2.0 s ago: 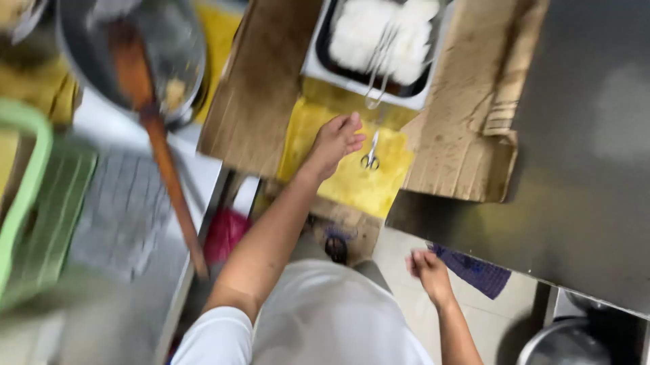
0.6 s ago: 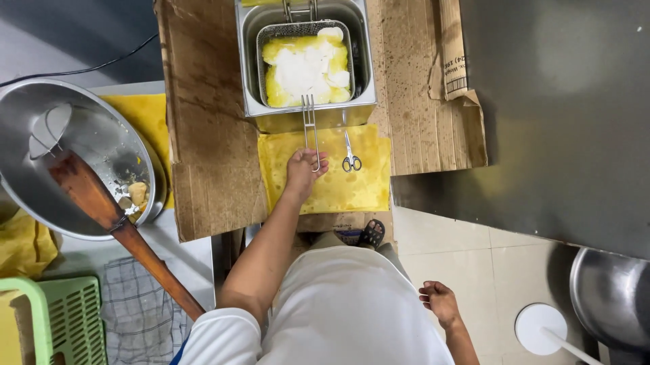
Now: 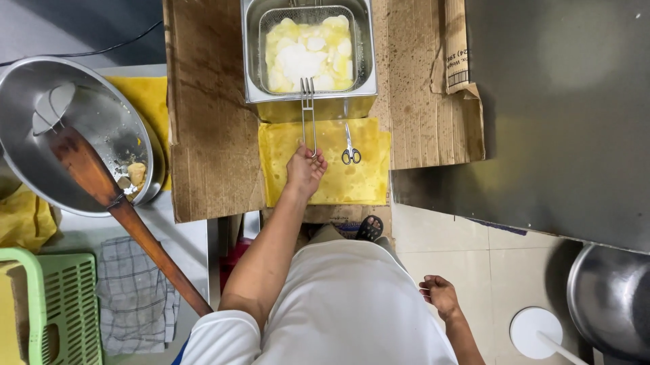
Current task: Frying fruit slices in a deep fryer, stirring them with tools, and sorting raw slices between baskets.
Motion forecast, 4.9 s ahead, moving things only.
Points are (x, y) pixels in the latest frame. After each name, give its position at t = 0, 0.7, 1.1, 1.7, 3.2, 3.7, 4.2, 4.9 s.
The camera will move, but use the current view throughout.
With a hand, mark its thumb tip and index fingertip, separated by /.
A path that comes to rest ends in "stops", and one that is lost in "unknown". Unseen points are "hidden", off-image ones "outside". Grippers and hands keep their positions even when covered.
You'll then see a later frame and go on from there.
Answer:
left hand: (301, 142)/(309, 154) (302, 144)/(309, 155) (304, 151)/(310, 158) stops
right hand: (429, 279)/(423, 280) (423, 287)/(423, 287) (423, 285)/(422, 286) (424, 287)/(424, 287) stops

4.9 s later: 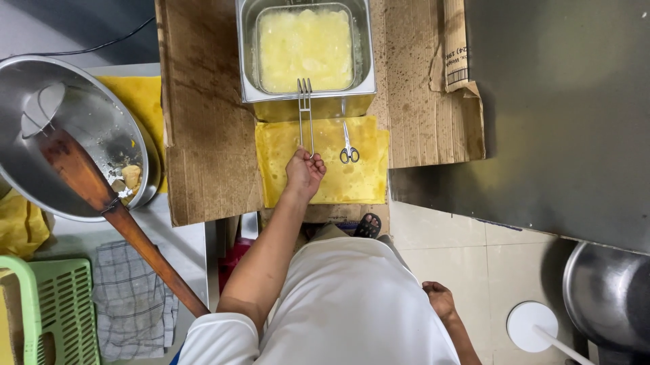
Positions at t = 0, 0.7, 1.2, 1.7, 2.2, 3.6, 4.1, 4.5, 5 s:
right hand: (423, 287)/(427, 286) (421, 287)/(422, 287) (426, 287)/(428, 288) (423, 287)/(422, 288) (550, 261)/(569, 253) outside (521, 248)/(546, 241) (424, 309)/(427, 300) (438, 279)/(435, 282)

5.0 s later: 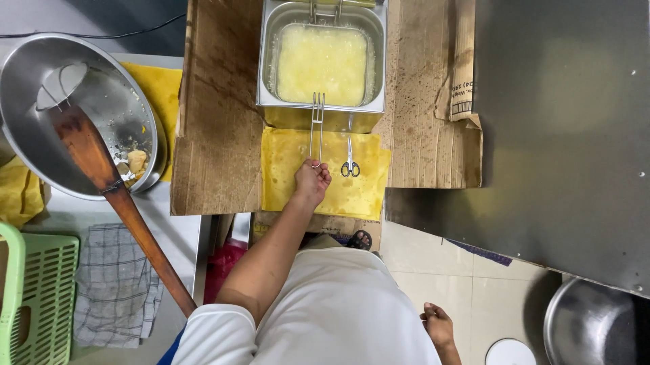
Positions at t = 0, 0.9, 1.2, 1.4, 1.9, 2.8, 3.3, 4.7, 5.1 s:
left hand: (313, 164)/(317, 162) (312, 162)/(316, 161) (311, 158)/(315, 161) (312, 160)/(316, 164) (316, 162)/(318, 164) (299, 202)/(297, 195) (230, 250)/(229, 251) outside outside
right hand: (426, 302)/(423, 305) (419, 308)/(416, 312) (419, 310)/(418, 314) (419, 308)/(417, 311) (417, 302)/(415, 306) (416, 295)/(413, 298) (406, 271)/(405, 274) (261, 259)/(260, 253) outside

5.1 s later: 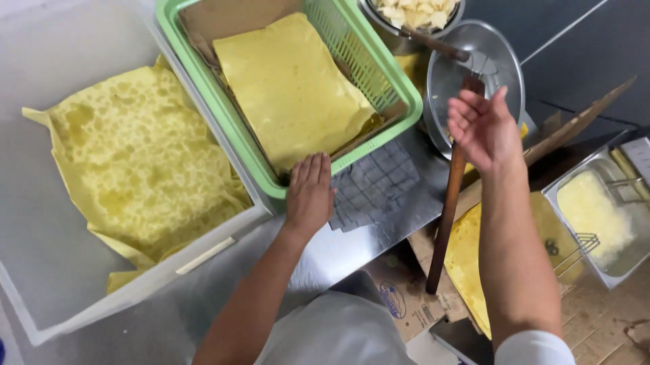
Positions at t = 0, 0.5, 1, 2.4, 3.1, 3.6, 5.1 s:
wire strainer with wooden handle: (414, 12) outside outside (334, 12) (372, 12) outside outside
batch of golden fried chips: (414, 10) outside outside (284, 97) stops
left hand: (334, 190)/(327, 156) (333, 190)/(323, 156) (336, 184)/(327, 153) (333, 187)/(325, 157) (334, 189)/(325, 158) (332, 183)/(324, 155) (319, 173)/(318, 150)
right hand: (507, 89)/(463, 94) (435, 32)/(431, 37) (469, 58)/(447, 43) (404, 164)/(412, 123) (414, 161)/(424, 120) (448, 57)/(433, 56) (284, 60)/(293, 39)

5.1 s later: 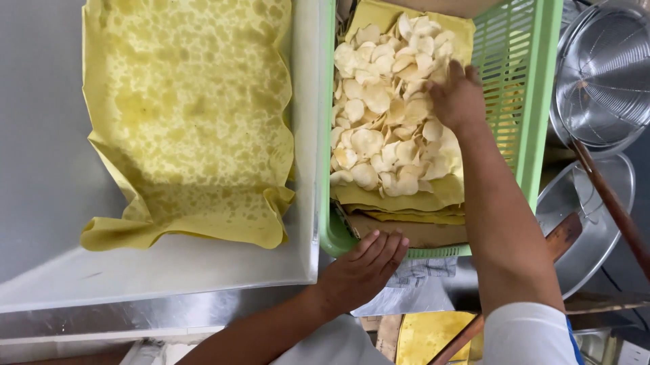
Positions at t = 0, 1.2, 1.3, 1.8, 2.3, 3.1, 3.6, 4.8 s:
wire fryer basket of slices: (552, 362) (552, 362) (552, 362) (552, 362) (552, 362) (552, 362) (552, 362) outside
left hand: (391, 266)/(407, 241) (397, 265)/(414, 242) (398, 266)/(415, 244) (386, 264)/(411, 241) (402, 328)/(421, 312) (361, 299)/(365, 272) (360, 342)/(364, 324) outside
right hand: (428, 81)/(454, 60) (440, 183)/(432, 149) (453, 185)/(449, 154) (474, 262)/(485, 260) (358, 264)/(379, 241) outside outside outside

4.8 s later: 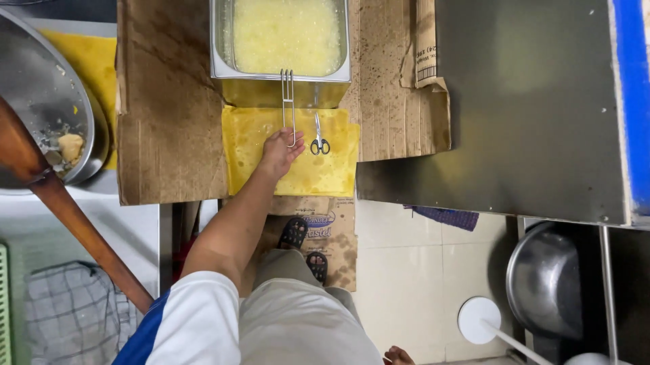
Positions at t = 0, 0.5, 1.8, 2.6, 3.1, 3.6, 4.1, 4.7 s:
wire fryer basket of slices: (285, 34) (281, 32) (310, 40) hidden hidden hidden hidden hidden
left hand: (286, 130)/(291, 129) (287, 130)/(292, 130) (306, 289)/(308, 292) (404, 249)/(395, 248) (434, 228)/(422, 227) (478, 199)/(467, 206) (625, 71)/(617, 60) outside
right hand: (391, 346)/(388, 346) (390, 313)/(389, 311) (453, 351)/(445, 348) (471, 360)/(465, 359) (555, 264)/(548, 264) (622, 176)/(615, 172) outside outside

